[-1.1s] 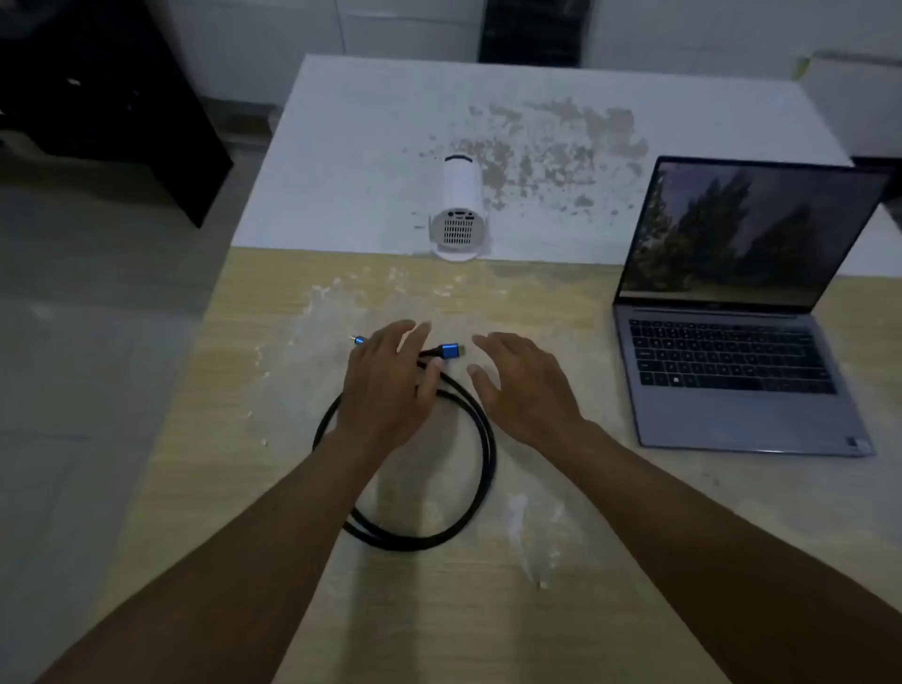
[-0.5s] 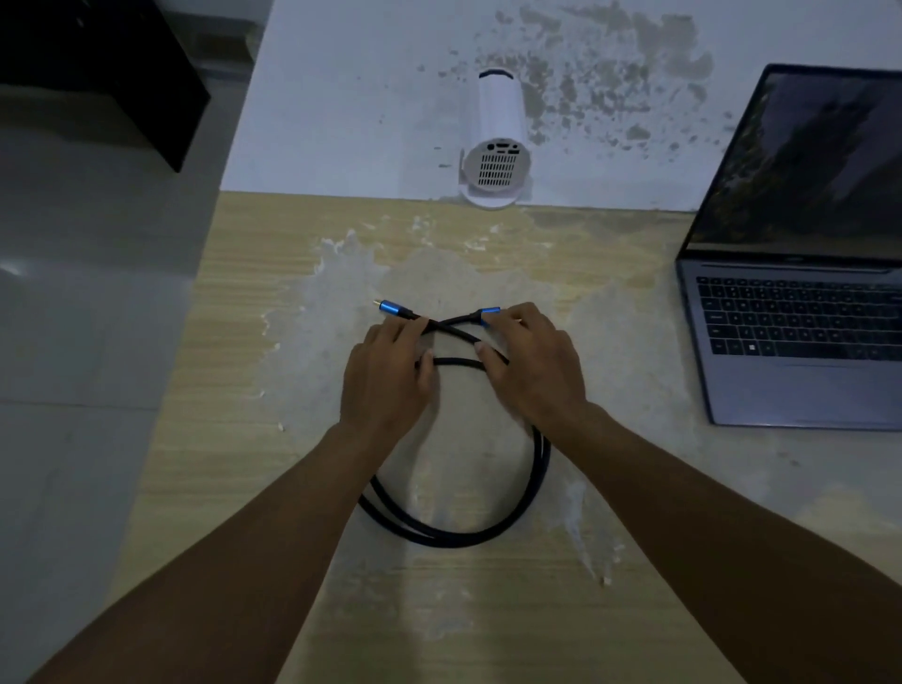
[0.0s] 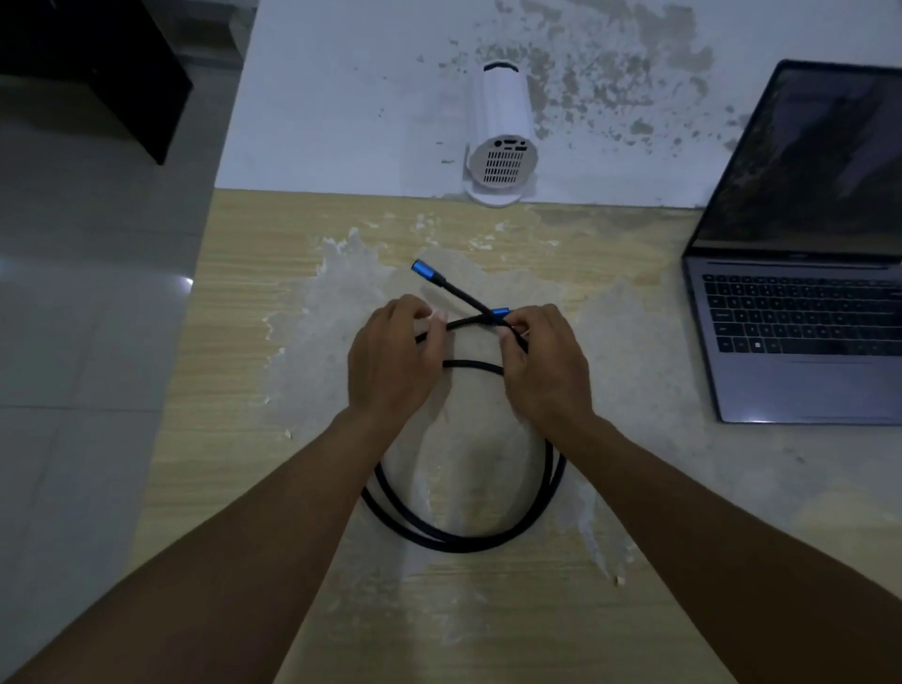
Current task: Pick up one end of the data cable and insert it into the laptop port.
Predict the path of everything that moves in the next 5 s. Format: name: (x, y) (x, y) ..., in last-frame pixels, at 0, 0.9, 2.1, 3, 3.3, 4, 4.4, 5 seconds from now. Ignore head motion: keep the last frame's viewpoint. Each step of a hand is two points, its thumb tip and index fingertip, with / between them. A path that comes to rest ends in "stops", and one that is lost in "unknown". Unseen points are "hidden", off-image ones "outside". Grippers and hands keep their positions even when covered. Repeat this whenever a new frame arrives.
black data cable with blue connectors: (472, 364) (523, 391) (448, 361) (504, 414) (506, 413) (509, 402) (515, 400) (523, 398)
left hand: (439, 312)/(429, 321) (635, 251)/(651, 252) (669, 305)/(661, 290) (671, 301)/(670, 286) (671, 303)/(671, 288) (670, 297)/(671, 283) (672, 299)/(673, 285) (678, 300)/(677, 285)
right hand: (503, 329)/(507, 325) (675, 338)/(676, 334) (710, 318)/(713, 293) (707, 318)/(712, 292) stops

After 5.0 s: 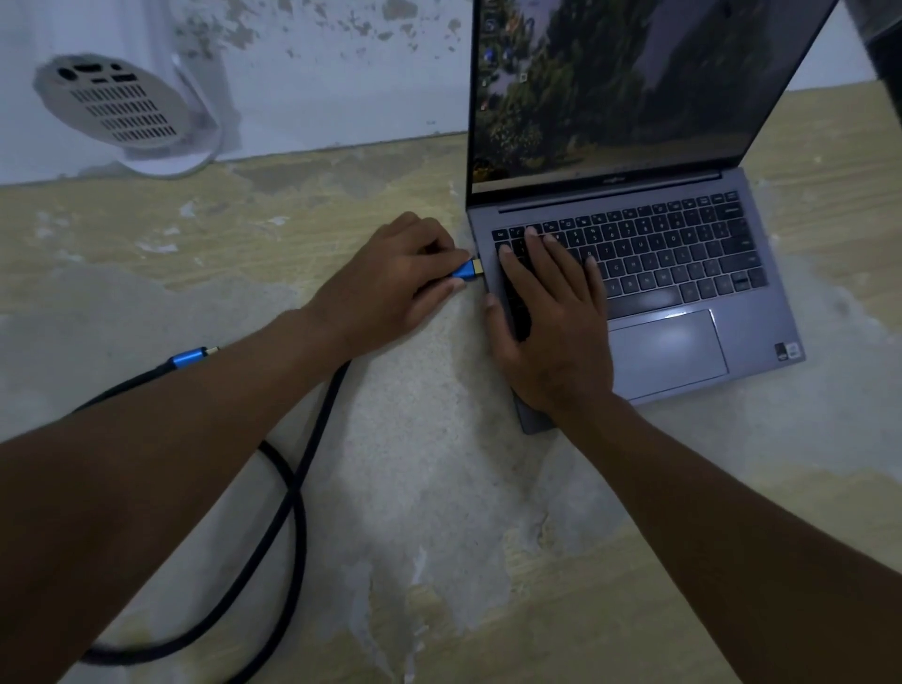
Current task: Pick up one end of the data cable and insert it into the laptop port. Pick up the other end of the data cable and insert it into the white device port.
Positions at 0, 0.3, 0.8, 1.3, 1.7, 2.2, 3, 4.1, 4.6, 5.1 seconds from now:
black data cable with blue connectors: (275, 456) (279, 461) (281, 464) (289, 479) (252, 456) (220, 434) (164, 456) (138, 339) (120, 315) (125, 311)
left hand: (458, 276)/(461, 252) (461, 277)/(463, 248) (468, 276)/(459, 258) (470, 276)/(468, 252) (325, 297)/(322, 259) (115, 406)/(111, 365) (51, 348)/(58, 302) (35, 58)/outside (32, 61)/outside (30, 66)/outside
right hand: (495, 295)/(511, 247) (496, 296)/(510, 248) (495, 295)/(508, 250) (498, 295)/(505, 251) (392, 293)/(385, 247) (194, 384)/(173, 340) (94, 308)/(117, 262) (100, 126)/(70, 158) (79, 102)/(26, 125) (82, 89)/(42, 111)

